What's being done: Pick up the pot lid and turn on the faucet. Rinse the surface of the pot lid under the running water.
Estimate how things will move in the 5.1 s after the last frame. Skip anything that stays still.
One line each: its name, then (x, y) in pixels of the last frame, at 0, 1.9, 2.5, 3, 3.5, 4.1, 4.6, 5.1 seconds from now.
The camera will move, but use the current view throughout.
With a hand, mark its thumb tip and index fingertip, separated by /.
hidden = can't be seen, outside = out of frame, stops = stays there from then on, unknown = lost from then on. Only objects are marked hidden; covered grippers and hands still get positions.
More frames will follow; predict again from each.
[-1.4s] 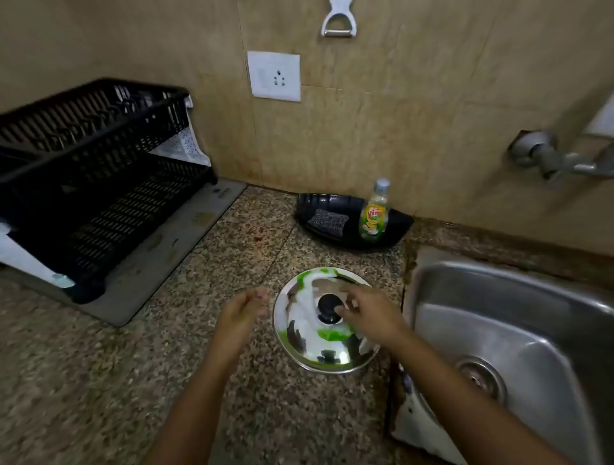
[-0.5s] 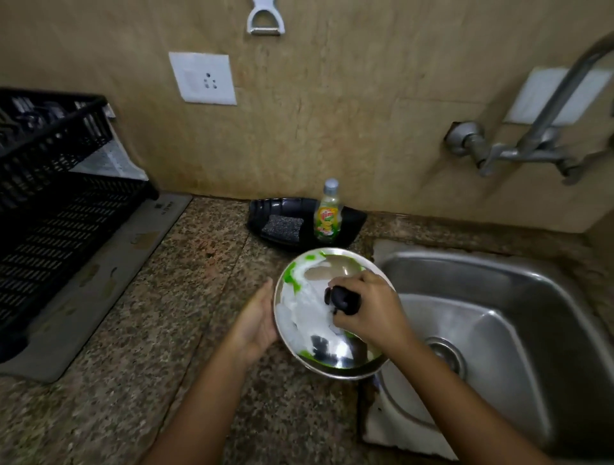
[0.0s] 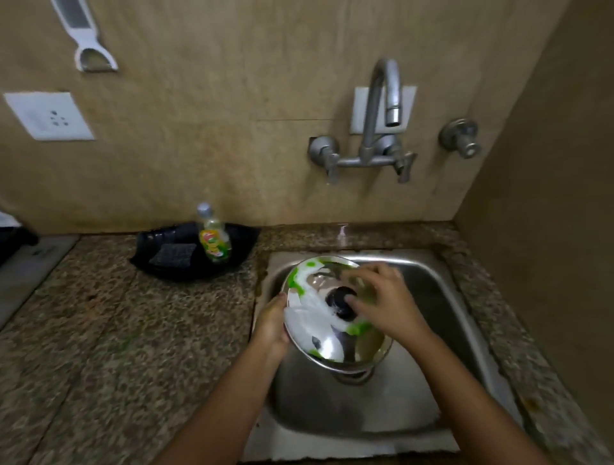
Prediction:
steel pot lid with black knob: (337, 314) (383, 265) (360, 256) (377, 262) (393, 268) (378, 262) (373, 267) (359, 251)
left hand: (287, 291)/(305, 290) (332, 251)/(343, 255) (309, 244)/(323, 254) (323, 246)/(343, 256) (343, 247)/(355, 249) (331, 239)/(339, 244) (322, 240)/(334, 245) (314, 245)/(324, 247)

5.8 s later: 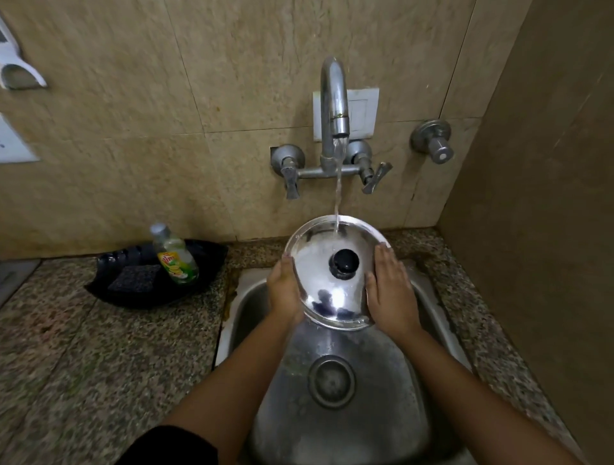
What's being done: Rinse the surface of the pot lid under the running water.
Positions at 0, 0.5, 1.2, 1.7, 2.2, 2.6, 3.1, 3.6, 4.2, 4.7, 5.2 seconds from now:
steel pot lid with black knob: (340, 272) (326, 285) (329, 337) (336, 312) (352, 310) (354, 312) (349, 316) (353, 316) (353, 312) (343, 316) (344, 314)
left hand: (288, 255)/(301, 257) (273, 263)/(286, 272) (284, 315)/(296, 321) (289, 290)/(305, 298) (298, 286)/(315, 297) (299, 288)/(317, 298) (297, 287)/(313, 299) (296, 290)/(316, 301) (302, 287)/(316, 299) (314, 290)/(313, 283) (320, 288)/(318, 282)
right hand: (371, 271)/(380, 245) (354, 322)/(334, 296) (364, 308)/(370, 307) (347, 295)/(360, 266) (328, 286)/(338, 257) (341, 284)/(353, 256) (321, 287)/(329, 257) (314, 290)/(323, 260) (308, 292)/(295, 273) (324, 250)/(338, 261) (304, 260)/(329, 265)

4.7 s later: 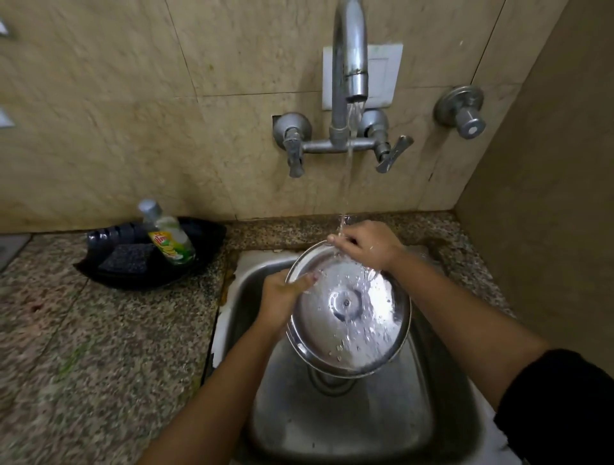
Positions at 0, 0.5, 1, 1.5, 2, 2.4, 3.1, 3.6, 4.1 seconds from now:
left hand: (317, 278)/(316, 271) (323, 277)/(321, 269) (332, 264)/(333, 258) (323, 258)/(323, 257) (332, 264)/(335, 260) (329, 261)/(333, 256) (327, 271)/(329, 262) (327, 265)/(335, 262) (300, 244)/(315, 256)
right hand: (329, 235)/(344, 248) (307, 246)/(334, 252) (307, 249)/(332, 245) (333, 231)/(328, 225) (310, 252)/(305, 244) (311, 249)/(305, 240) (321, 240)/(319, 237) (310, 253)/(318, 249) (353, 228)/(358, 240)

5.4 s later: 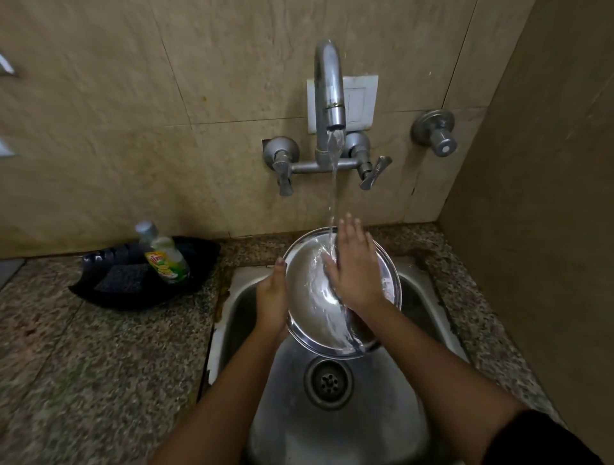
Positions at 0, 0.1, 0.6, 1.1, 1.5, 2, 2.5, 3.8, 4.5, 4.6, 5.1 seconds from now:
steel pot lid with black knob: (341, 292) (345, 291) (343, 295) (338, 298) (334, 290) (332, 289) (332, 298) (326, 297) (315, 274) (320, 275) (326, 273)
left hand: (281, 258)/(299, 280) (285, 257)/(305, 275) (286, 266)/(303, 286) (281, 263)/(299, 279) (271, 267)/(301, 279) (289, 253)/(298, 264) (287, 254)/(293, 276) (298, 250)/(302, 262) (267, 254)/(278, 260) (274, 255)/(286, 263) (278, 252)/(289, 260)
right hand: (327, 252)/(343, 222) (297, 265)/(299, 231) (339, 269)/(350, 236) (356, 331)/(337, 310) (354, 267)/(355, 280) (335, 227)/(342, 233) (299, 246)/(311, 242) (307, 239)/(312, 239) (333, 314)/(324, 281) (310, 323)/(294, 293) (345, 305)/(334, 280)

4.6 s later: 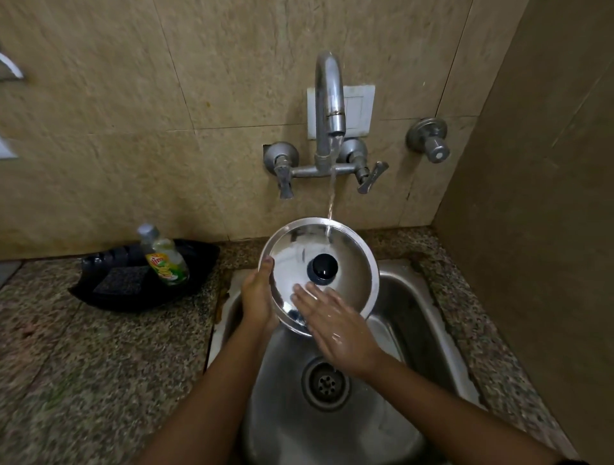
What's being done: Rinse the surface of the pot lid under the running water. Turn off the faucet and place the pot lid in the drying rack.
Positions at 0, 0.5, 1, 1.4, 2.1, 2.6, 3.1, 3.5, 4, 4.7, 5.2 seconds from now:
steel pot lid with black knob: (319, 276) (325, 275) (309, 262) (312, 273) (313, 273) (324, 294) (331, 258) (317, 267) (316, 275) (85, 233) outside
left hand: (274, 257)/(286, 265) (278, 254)/(289, 262) (278, 235)/(290, 242) (282, 242)/(295, 254) (255, 241)/(274, 253) (303, 253)/(306, 271) (330, 223)/(325, 239) (297, 228)/(302, 233) (255, 252)/(261, 249) outside outside
right hand: (309, 323)/(294, 293) (344, 306)/(333, 281) (317, 237)/(326, 239) (324, 246)/(332, 250) (349, 293)/(339, 259) (322, 238)/(316, 230) (360, 179)/(365, 182) (363, 197)/(367, 178) (376, 244)/(362, 247) (169, 207)/(146, 200) outside

